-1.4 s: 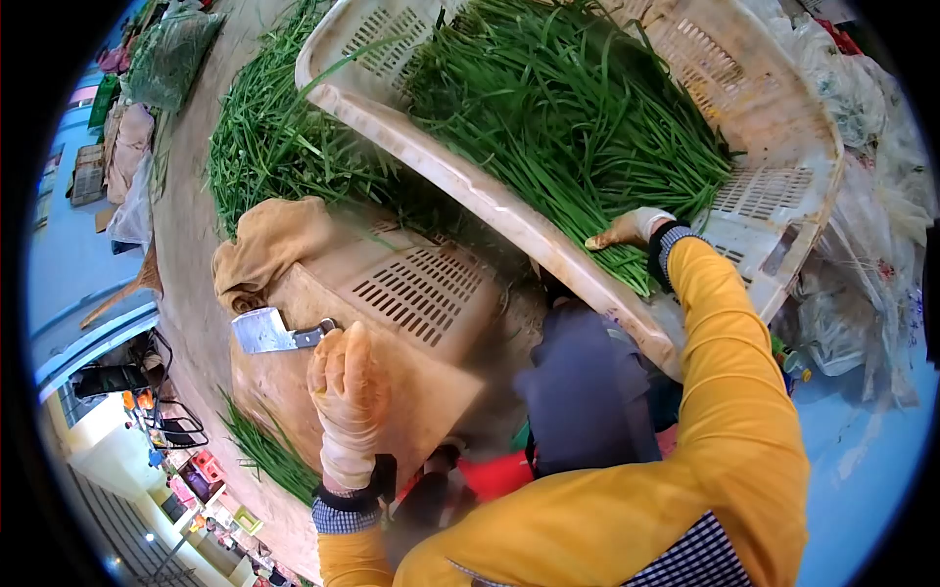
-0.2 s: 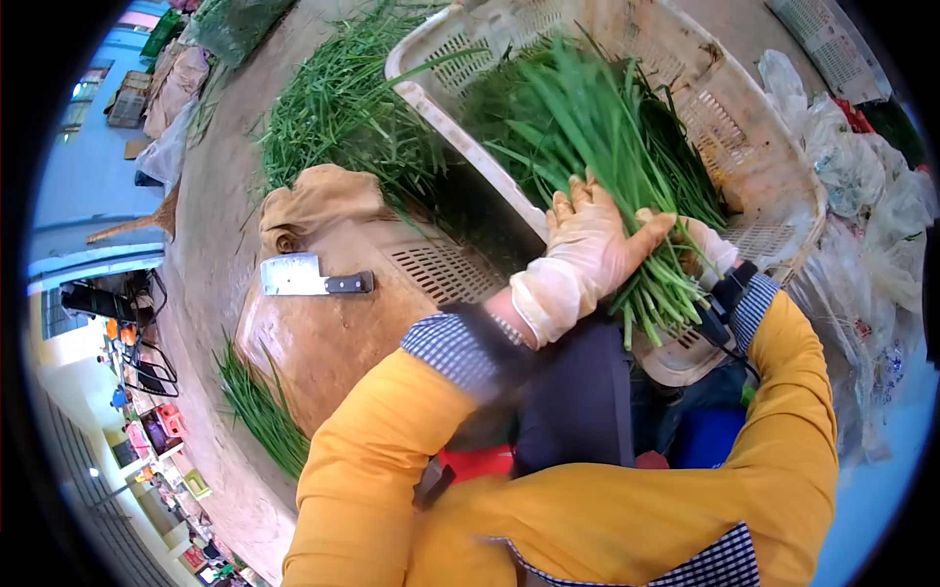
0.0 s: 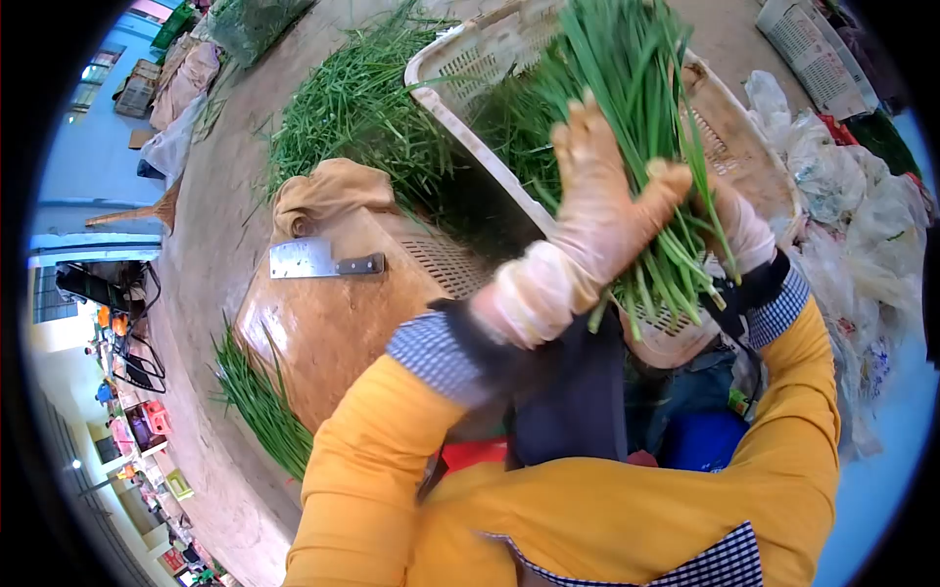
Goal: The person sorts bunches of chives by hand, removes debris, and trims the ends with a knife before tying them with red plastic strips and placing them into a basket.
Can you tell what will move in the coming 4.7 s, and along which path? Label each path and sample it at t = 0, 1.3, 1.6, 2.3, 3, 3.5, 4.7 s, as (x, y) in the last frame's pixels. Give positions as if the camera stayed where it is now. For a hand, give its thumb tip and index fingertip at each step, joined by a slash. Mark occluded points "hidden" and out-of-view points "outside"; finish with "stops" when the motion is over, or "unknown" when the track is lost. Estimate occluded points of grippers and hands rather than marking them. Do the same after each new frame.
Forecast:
large bunch of green chives: (639, 132) (326, 333) (323, 333) (320, 335) (315, 333) (308, 351) (319, 340)
small sprig of chive leaves: hidden hidden (598, 201) (397, 16) hidden hidden hidden
left hand: (692, 185)/(585, 99) (338, 368)/(302, 346) (344, 365)/(317, 342) (296, 391)/(267, 370) (326, 364)/(316, 356) (308, 392)/(308, 379) (288, 331)/(300, 320)
right hand: (676, 167)/(642, 179) (572, 224)/(578, 233) (581, 215)/(588, 222) (531, 99)/(468, 15) (353, 350)/(363, 307) (331, 379)/(336, 347) (289, 362)/(301, 354)

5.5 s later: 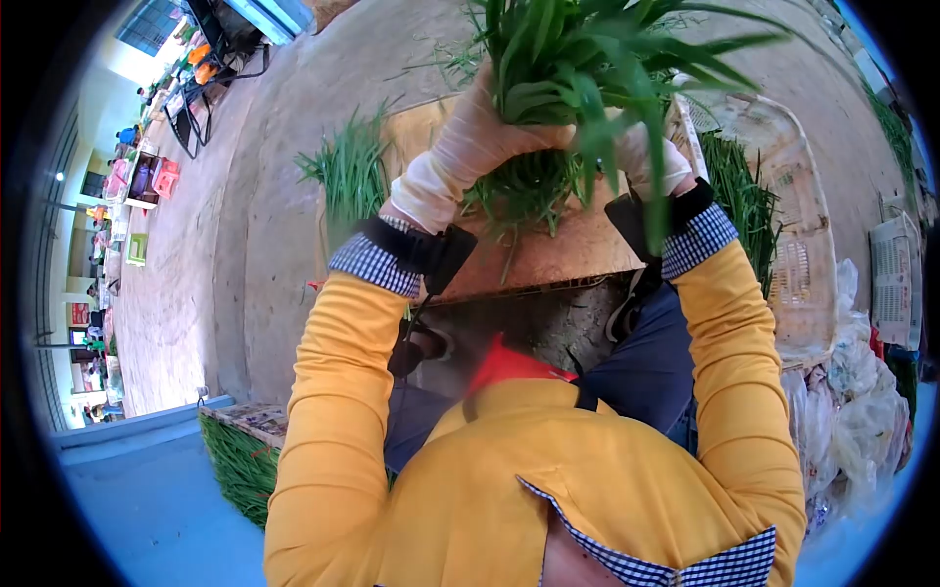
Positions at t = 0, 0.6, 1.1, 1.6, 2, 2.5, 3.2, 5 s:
large bunch of green chives: (555, 95) (435, 122) (445, 139) (361, 125) (404, 118) (390, 140) (344, 156) (354, 237)
left hand: (566, 140)/(541, 57) (383, 27)/(389, 24) (399, 63)/(403, 66) (284, 80)/(299, 75) (374, 57)/(382, 63) (320, 74)/(337, 81) (251, 110)/(265, 97) (220, 253)/(198, 173)
right hand: (557, 138)/(550, 93) (565, 192)/(557, 88) (538, 242)/(517, 199) (626, 223)/(622, 188) (532, 189)/(543, 192) (556, 240)/(536, 223) (656, 123)/(648, 98) (607, 203)/(598, 197)

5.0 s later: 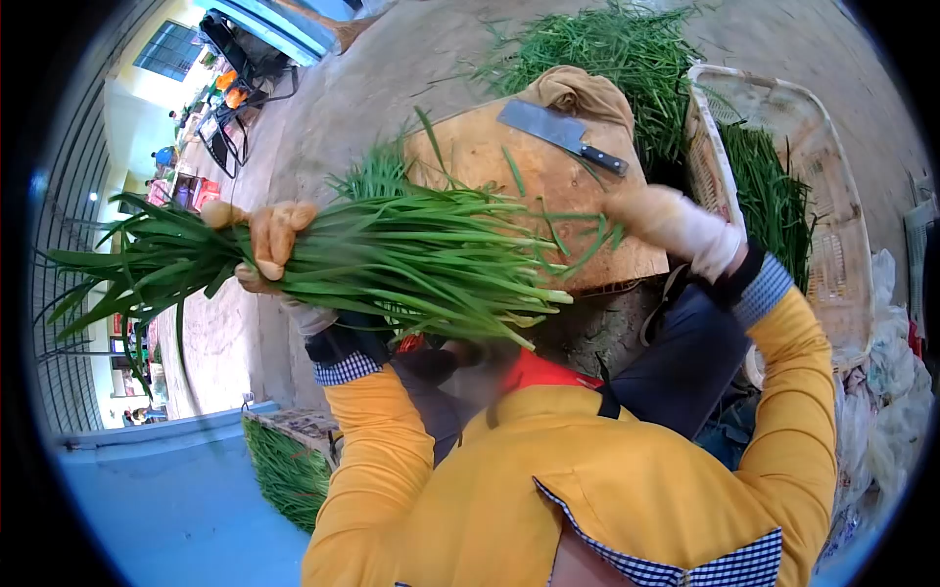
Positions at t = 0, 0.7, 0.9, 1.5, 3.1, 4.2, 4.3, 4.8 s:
left hand: (244, 278)/(220, 213) (288, 285)/(254, 230) (284, 285)/(252, 234) (270, 290)/(229, 250) (265, 291)/(225, 247) (258, 228)/(249, 184) (242, 247)/(233, 208) (250, 252)/(249, 228)
right hand: (618, 209)/(609, 203) (494, 218)/(499, 221) (536, 201)/(537, 204) (554, 204)/(559, 199) (590, 159)/(573, 165) (593, 326)/(587, 331) (647, 326)/(637, 327) (529, 276)/(499, 250)

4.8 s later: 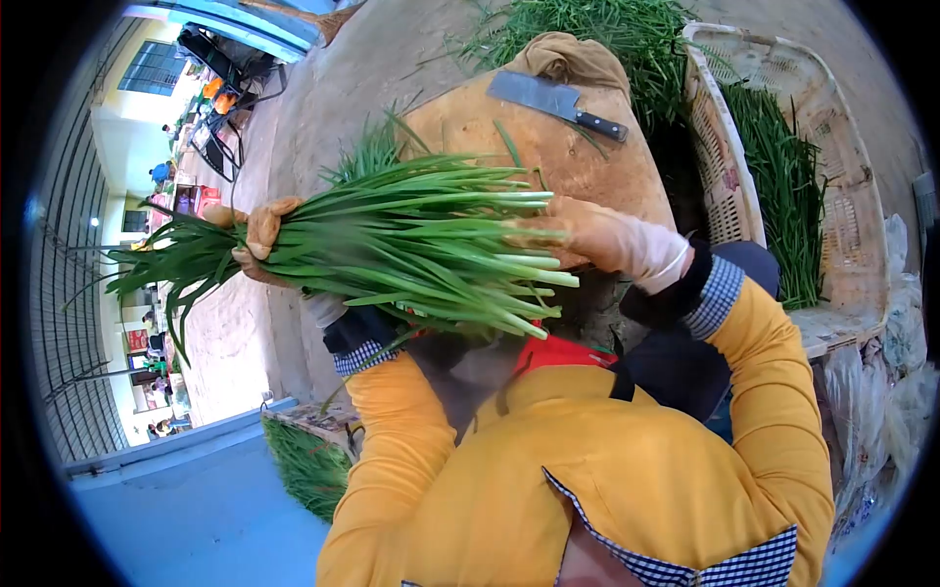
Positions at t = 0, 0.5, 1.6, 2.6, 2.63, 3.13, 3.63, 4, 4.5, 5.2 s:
large bunch of green chives: (367, 238) (364, 233) (447, 208) (481, 168) (482, 168) (487, 164) (495, 166) (491, 170) (490, 168) (493, 161)
left hand: (238, 260)/(235, 237) (250, 223)/(243, 187) (383, 156)/(387, 147) (433, 143)/(422, 124) (431, 143)/(420, 125) (431, 139)/(423, 133) (432, 139)/(427, 122) (421, 127)/(428, 125) (431, 151)/(422, 141) (430, 148)/(423, 145)
right hand: (524, 257)/(491, 231) (629, 211)/(622, 211) (635, 113)/(636, 93) (545, 241)/(540, 233) (550, 242)/(548, 238) (631, 339)/(625, 339) (532, 240)/(525, 228) (523, 240)/(533, 241) (623, 106)/(592, 80) (481, 278)/(489, 270)

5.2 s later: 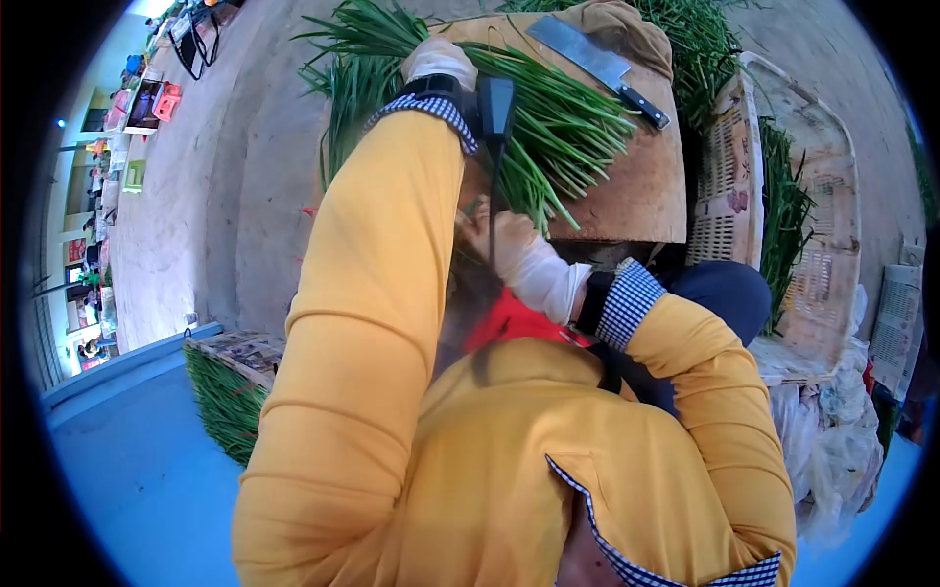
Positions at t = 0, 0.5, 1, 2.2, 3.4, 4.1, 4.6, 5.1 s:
left hand: (452, 67)/(442, 63) (456, 70)/(447, 66) (457, 66)/(449, 69) (460, 68)/(455, 46) (479, 40)/(461, 59) (518, 180)/(486, 135) (509, 163)/(464, 133) (516, 179)/(480, 136)
right hand: (479, 229)/(489, 222) (570, 262)/(565, 252) (578, 185)/(561, 144) (601, 69)/(588, 23) (610, 106)/(599, 42) (564, 171)/(593, 97) (599, 149)/(615, 108) (593, 177)/(583, 157)

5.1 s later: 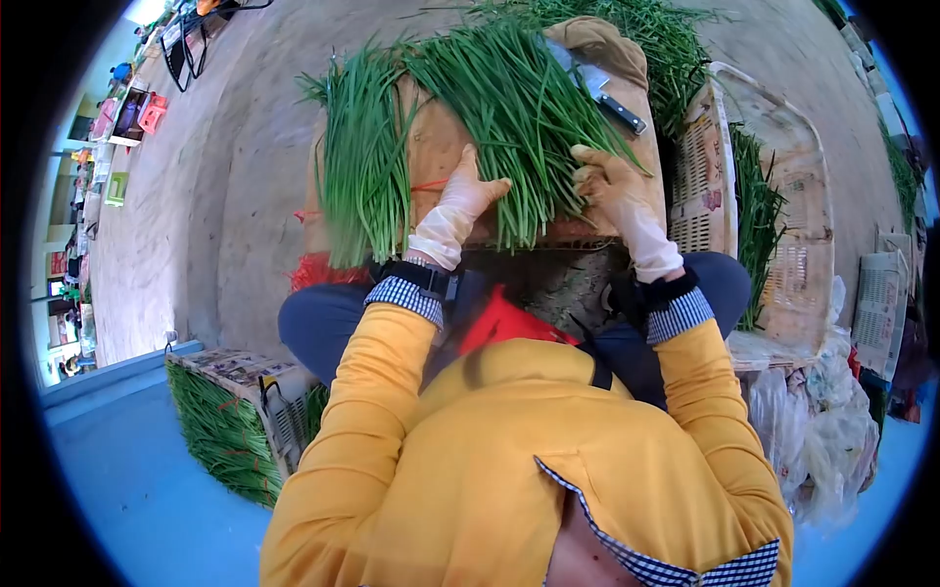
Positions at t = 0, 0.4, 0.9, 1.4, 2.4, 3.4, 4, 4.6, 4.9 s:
large bunch of green chives: (511, 125) (517, 111) (517, 111) (523, 117) (526, 106) (533, 122) stops
left hand: (507, 181)/(471, 143) (548, 150)/(559, 112) (543, 155)/(548, 120) (522, 140)/(534, 90) (548, 170)/(545, 129) (514, 127)/(436, 106) (522, 175)/(463, 137) (531, 162)/(514, 144) (538, 156)/(524, 148)
right hand: (580, 176)/(570, 158) (547, 193)/(554, 181) (594, 180)/(585, 190) (603, 115)/(591, 117) (631, 134)/(621, 107) (594, 144)/(617, 112) (582, 220)/(586, 222) (546, 304)/(546, 298) (532, 255)/(536, 253)

